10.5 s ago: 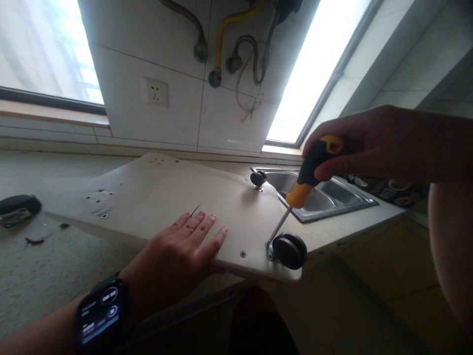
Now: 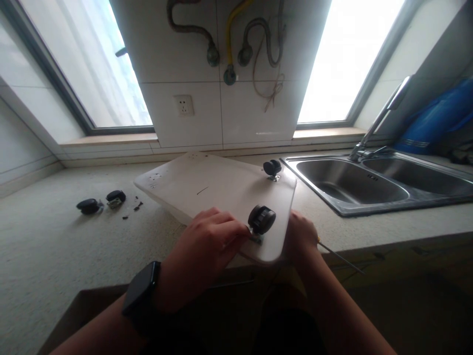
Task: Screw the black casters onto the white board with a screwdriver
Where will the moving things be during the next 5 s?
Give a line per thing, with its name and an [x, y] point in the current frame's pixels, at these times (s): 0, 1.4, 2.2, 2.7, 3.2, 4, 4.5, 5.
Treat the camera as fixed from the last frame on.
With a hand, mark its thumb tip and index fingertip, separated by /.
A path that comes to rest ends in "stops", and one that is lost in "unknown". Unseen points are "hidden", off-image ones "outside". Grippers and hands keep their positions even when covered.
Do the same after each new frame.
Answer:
yellow and black screwdriver: [319, 245] hidden [316, 195] [299, 197] [282, 192] [265, 185] [262, 177] hidden
white board: [218, 195] [214, 196] [208, 195] stops
left hand: [245, 238]/[250, 241] [199, 256]/[206, 248] [196, 244]/[209, 220] [197, 245]/[208, 221] [198, 246]/[208, 221] [198, 246]/[209, 222] [195, 243]/[206, 221] [195, 227]/[195, 208]
right hand: [279, 222]/[280, 221] [289, 213]/[291, 213] [362, 148]/[364, 105] [333, 166]/[343, 125] [292, 163]/[311, 141] [245, 168]/[278, 147] [268, 161]/[254, 132] unknown

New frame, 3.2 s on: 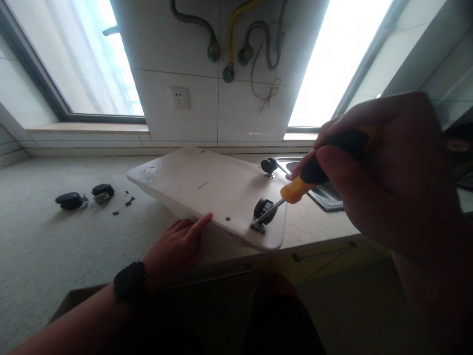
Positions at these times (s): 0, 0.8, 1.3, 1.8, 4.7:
yellow and black screwdriver: [305, 181] [281, 177] [277, 171] hidden [271, 171]
left hand: [199, 239]/[211, 214] [199, 240]/[211, 215] [197, 236]/[210, 214] [196, 221]/[197, 202] [195, 216]/[196, 198]
right hand: [314, 157]/[335, 139] [266, 162]/[293, 144] [286, 156]/[270, 129] unknown

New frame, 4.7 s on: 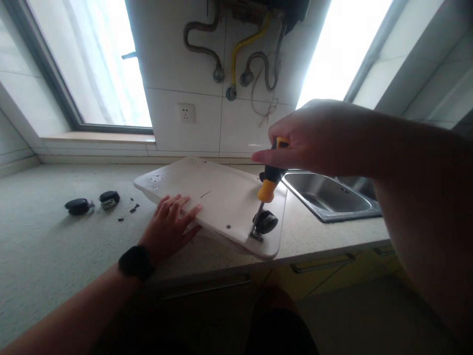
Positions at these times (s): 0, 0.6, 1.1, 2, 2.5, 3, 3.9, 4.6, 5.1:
right hand: [257, 163]/[287, 160] [267, 169]/[266, 161] [285, 178]/[273, 163] unknown

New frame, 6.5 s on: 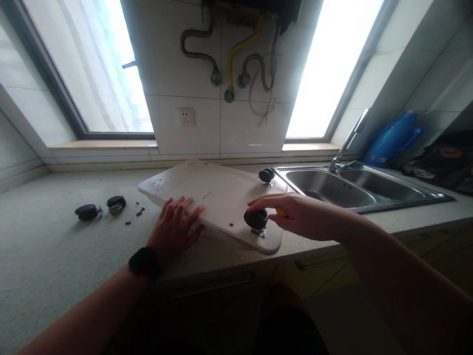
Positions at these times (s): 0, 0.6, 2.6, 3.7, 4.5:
yellow and black screwdriver: [282, 212] [307, 209] hidden hidden [291, 199]
black caster: [256, 219] [150, 188] stops
left hand: [199, 224]/[202, 208] [198, 224]/[202, 207] [181, 227]/[185, 242] [169, 229]/[187, 257] [168, 244]/[170, 259]
right hand: [272, 217]/[247, 210] [288, 213]/[280, 200] unknown

